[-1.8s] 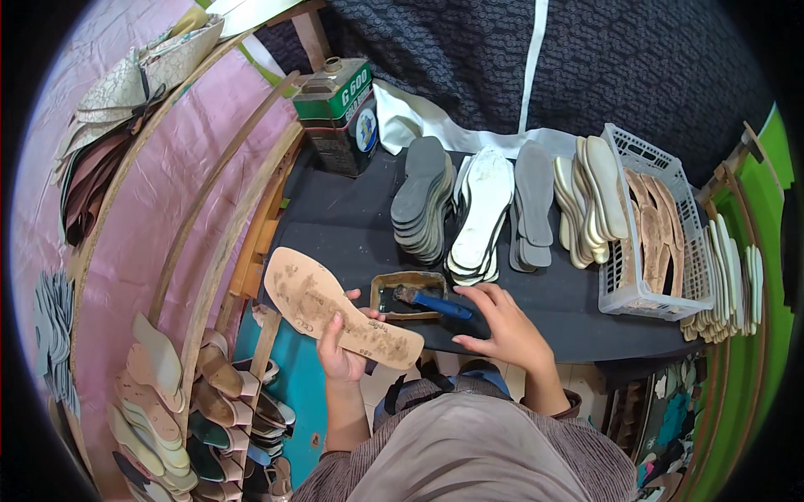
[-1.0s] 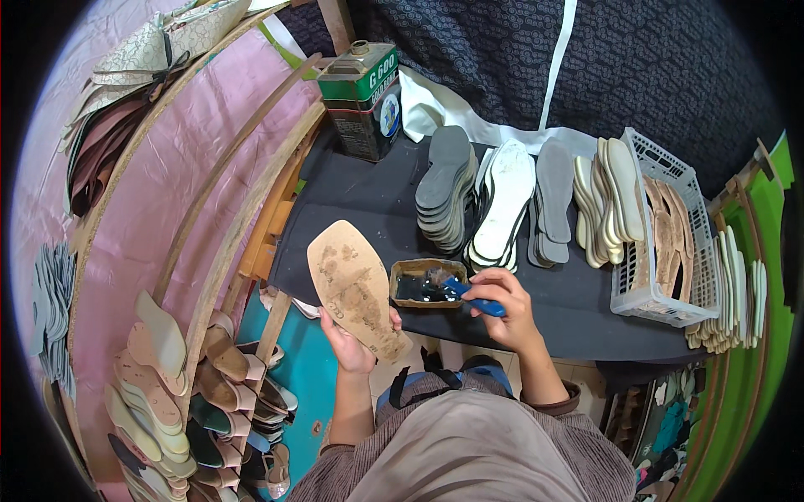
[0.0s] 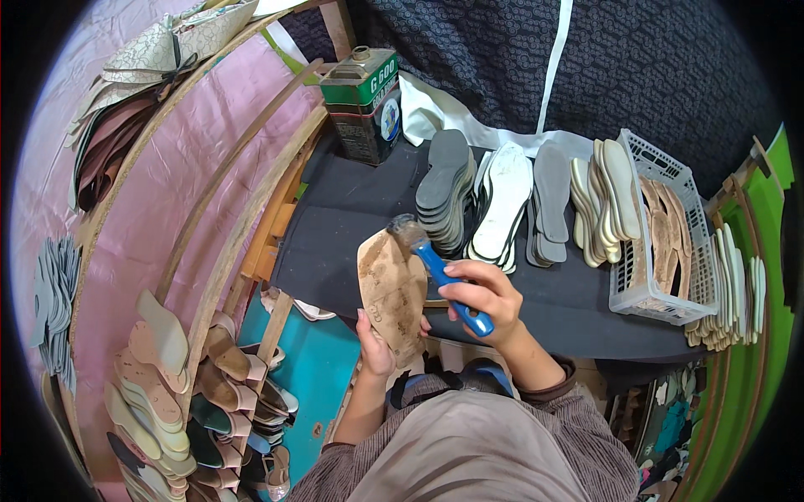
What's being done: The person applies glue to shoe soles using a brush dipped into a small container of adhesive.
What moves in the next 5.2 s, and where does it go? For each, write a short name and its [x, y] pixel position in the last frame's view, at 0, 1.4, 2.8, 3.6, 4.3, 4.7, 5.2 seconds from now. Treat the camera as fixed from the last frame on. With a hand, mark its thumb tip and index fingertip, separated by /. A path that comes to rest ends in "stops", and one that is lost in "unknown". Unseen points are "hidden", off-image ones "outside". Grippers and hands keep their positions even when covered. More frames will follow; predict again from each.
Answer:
blue-handled glue brush: [440, 274] [448, 279] [452, 305] [430, 348] [439, 353] stops
tan shoe sole: [393, 292] [392, 292] [393, 290] [385, 278] [372, 274] [373, 272] [366, 270]
left hand: [352, 308]/[404, 291] [351, 306]/[404, 287] [353, 303]/[401, 283] [351, 292]/[406, 275] [339, 294]/[381, 263] [334, 294]/[384, 260] [327, 290]/[367, 257]
right hand: [439, 312]/[439, 298] [448, 324]/[448, 308] [459, 341]/[456, 326] [453, 366]/[445, 361] [456, 373]/[450, 365] [459, 371]/[454, 362] [453, 371]/[447, 361]

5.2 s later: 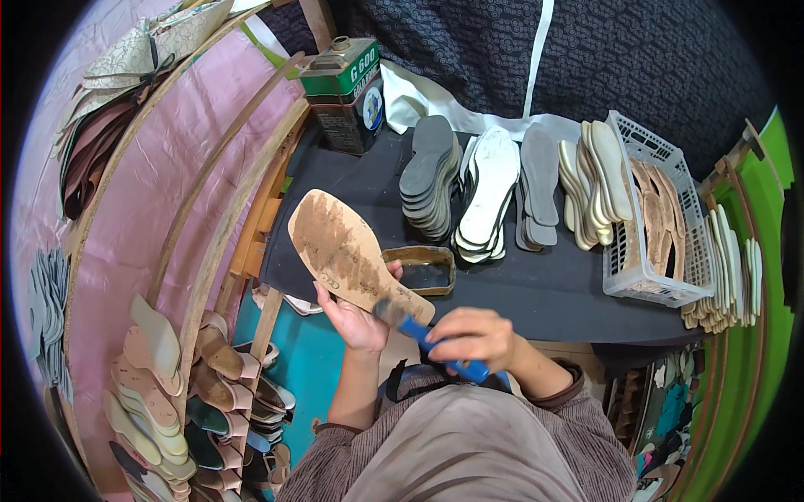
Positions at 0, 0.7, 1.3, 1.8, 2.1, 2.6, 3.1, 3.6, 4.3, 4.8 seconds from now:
blue-handled glue brush: [428, 338] [424, 340] [430, 339] [439, 321] [439, 320] [439, 320] [437, 332] [434, 282] stops
tan shoe sole: [350, 261] [333, 267] [330, 266] [324, 266] [323, 267] [321, 270] [323, 269] [324, 275] [349, 279] [508, 274]
left hand: [312, 283]/[351, 247] [297, 285]/[331, 250] [293, 284]/[322, 250] [287, 281]/[310, 247] [291, 280]/[310, 244] [288, 281]/[308, 244] [283, 285]/[306, 247] [284, 291]/[309, 252] [307, 308]/[335, 257] [432, 315]/[482, 257]
right hand: [443, 362]/[436, 351] [441, 356]/[435, 345] [448, 350]/[442, 339] [452, 341]/[443, 329] [450, 341]/[441, 332] [447, 341]/[441, 328] [460, 337]/[446, 327] [452, 297]/[437, 285] [460, 332]/[458, 296] [513, 345]/[541, 276]

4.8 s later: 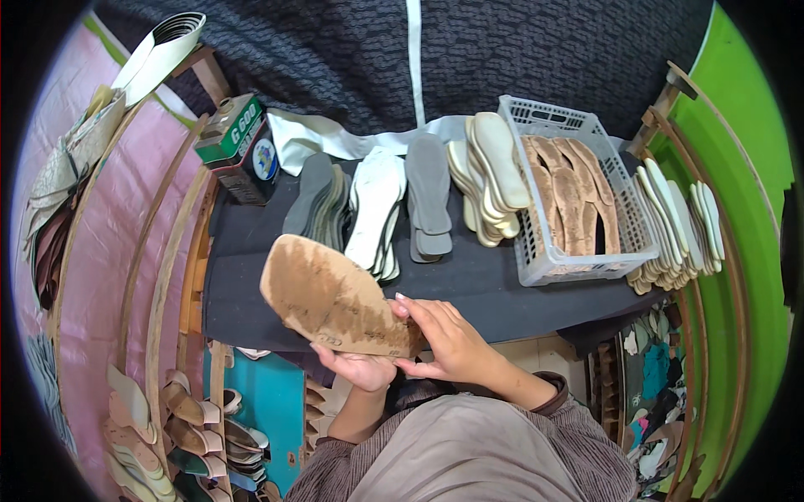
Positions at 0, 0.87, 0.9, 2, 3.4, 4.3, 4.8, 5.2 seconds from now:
blue-handled glue brush: [332, 311] [332, 311] [332, 311] [332, 311] [332, 311] [338, 310] [320, 298] [253, 342]
tan shoe sole: [343, 305] [592, 202] stops
tan shoe sole with grey back: [428, 183] [428, 183] [428, 183] [430, 181] [434, 310] [254, 353] [256, 320] [271, 313]
left hand: [304, 347]/[339, 289] [437, 323]/[453, 314] [441, 323]/[456, 315] [446, 229]/[435, 210] [414, 371]/[407, 358] [251, 375]/[264, 342] [242, 345]/[284, 317] [257, 345]/[291, 322]
right hand: [402, 362]/[405, 295] [588, 230]/[601, 225] [587, 231]/[600, 230] [594, 213]/[609, 210] [442, 335]/[433, 335] [359, 320]/[342, 310] [339, 320]/[324, 306] [284, 368]/[269, 363]

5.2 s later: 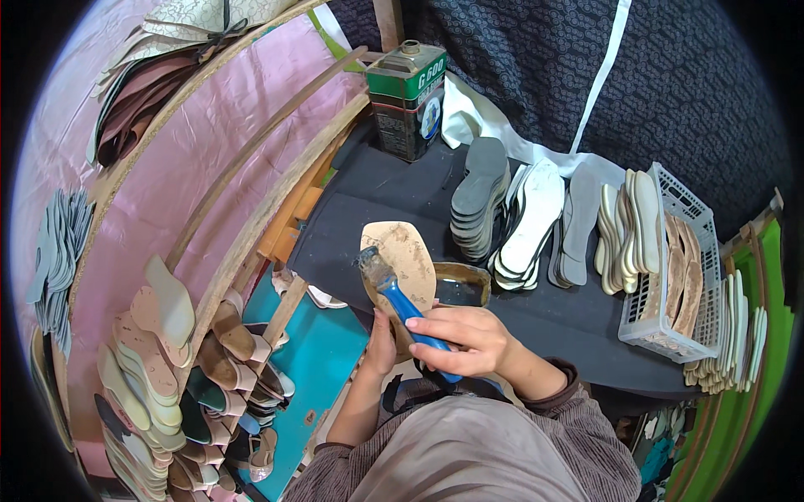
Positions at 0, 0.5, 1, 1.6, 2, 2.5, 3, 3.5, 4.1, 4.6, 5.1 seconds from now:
blue-handled glue brush: [406, 310] [408, 306] [442, 276] [431, 292] [420, 305] [429, 298] [412, 341] [423, 329] [420, 350] [432, 336] [437, 332]
tan shoe sole with grey back: [403, 279] [396, 282] [396, 285] [383, 284] [376, 283] [368, 283] [361, 280] [357, 276] [350, 274] [344, 273] [339, 276]
left hand: [371, 307]/[413, 294] [367, 306]/[408, 289] [366, 305]/[409, 291] [354, 303]/[393, 283] [354, 304]/[388, 280] [345, 301]/[383, 280] [341, 301]/[383, 278] [334, 299]/[369, 271] [327, 299]/[360, 267] [322, 295]/[352, 262] [318, 294]/[339, 258]
right hand: [427, 349]/[421, 340] [434, 347]/[424, 338] [448, 326]/[444, 318] [448, 339]/[441, 333] [444, 349]/[434, 345] [451, 345]/[444, 340] [449, 363]/[441, 362] [451, 364]/[442, 362] [451, 375]/[444, 371] [459, 375]/[446, 371] [461, 372]/[452, 366]

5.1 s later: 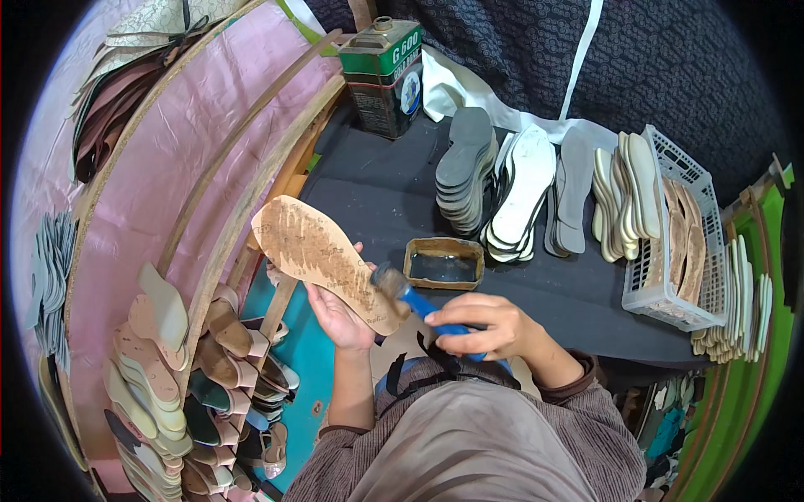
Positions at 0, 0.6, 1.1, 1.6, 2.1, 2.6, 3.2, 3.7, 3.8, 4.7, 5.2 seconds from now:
blue-handled glue brush: [428, 311] [433, 313] [442, 310] [437, 328] [482, 278] [455, 278] stops
tan shoe sole with grey back: [327, 260] [324, 254] [325, 249] [328, 247] [336, 250] [356, 242] [482, 246] [720, 226] [724, 239] [692, 264] [704, 262]
left hand: [308, 280]/[326, 241] [303, 275]/[327, 236] [305, 271]/[330, 233] [304, 270]/[333, 237] [310, 267]/[339, 236] [330, 263]/[360, 232] [464, 297]/[480, 245] [580, 307]/[587, 275] [580, 309]/[588, 285] [602, 338]/[606, 323] [568, 353]/[578, 336]
right hand: [457, 352]/[446, 346] [462, 351]/[449, 349] [477, 343]/[455, 342] [477, 348]/[453, 346] [491, 299]/[484, 287] [491, 296]/[469, 280] [528, 336]/[552, 265] [691, 277]/[718, 257] [704, 274]/[727, 259] [680, 292]/[693, 287] [701, 290]/[704, 286]

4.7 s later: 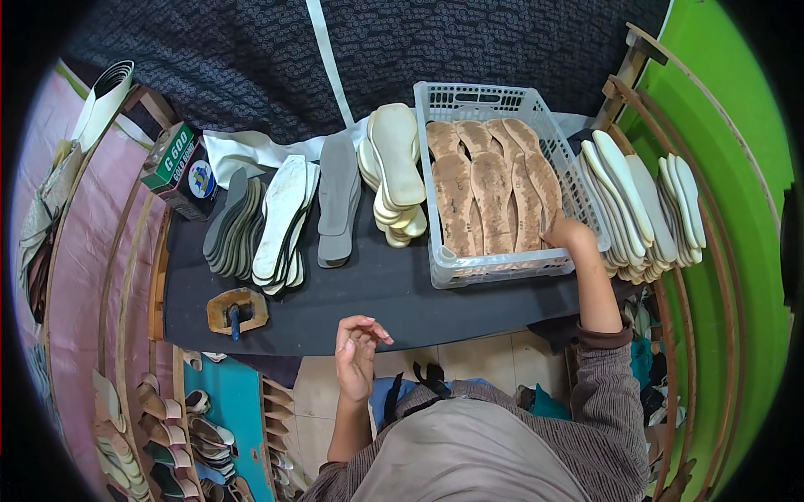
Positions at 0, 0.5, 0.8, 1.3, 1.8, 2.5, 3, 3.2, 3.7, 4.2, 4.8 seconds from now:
blue-handled glue brush: [235, 320] [235, 320] [235, 320] [235, 320] [235, 320] [235, 320] [234, 322] [237, 323] [238, 317] [195, 336] [198, 338]
tan shoe sole with grey back: [338, 187] [338, 187] [338, 187] [341, 188] [329, 197] [196, 356] [213, 363] [211, 363] [207, 369] [213, 365] [215, 363]
left hand: [348, 341]/[368, 322] [316, 364]/[336, 344] [294, 378]/[314, 357] [223, 380]/[241, 361] [202, 351]/[219, 338] [191, 372]/[186, 352] [213, 379]/[220, 360] [211, 379]/[224, 356] [203, 390]/[214, 355] [210, 383]/[225, 352] [207, 380]/[221, 349]
right hand: [540, 232]/[563, 217] [524, 228]/[526, 222] [396, 265]/[385, 253] [331, 230]/[343, 198] [338, 222]/[347, 199] [275, 337]/[254, 307] [262, 339]/[244, 333] [258, 333]/[242, 328] [248, 323]/[236, 317] [219, 353]/[206, 343] [226, 363]/[208, 354]

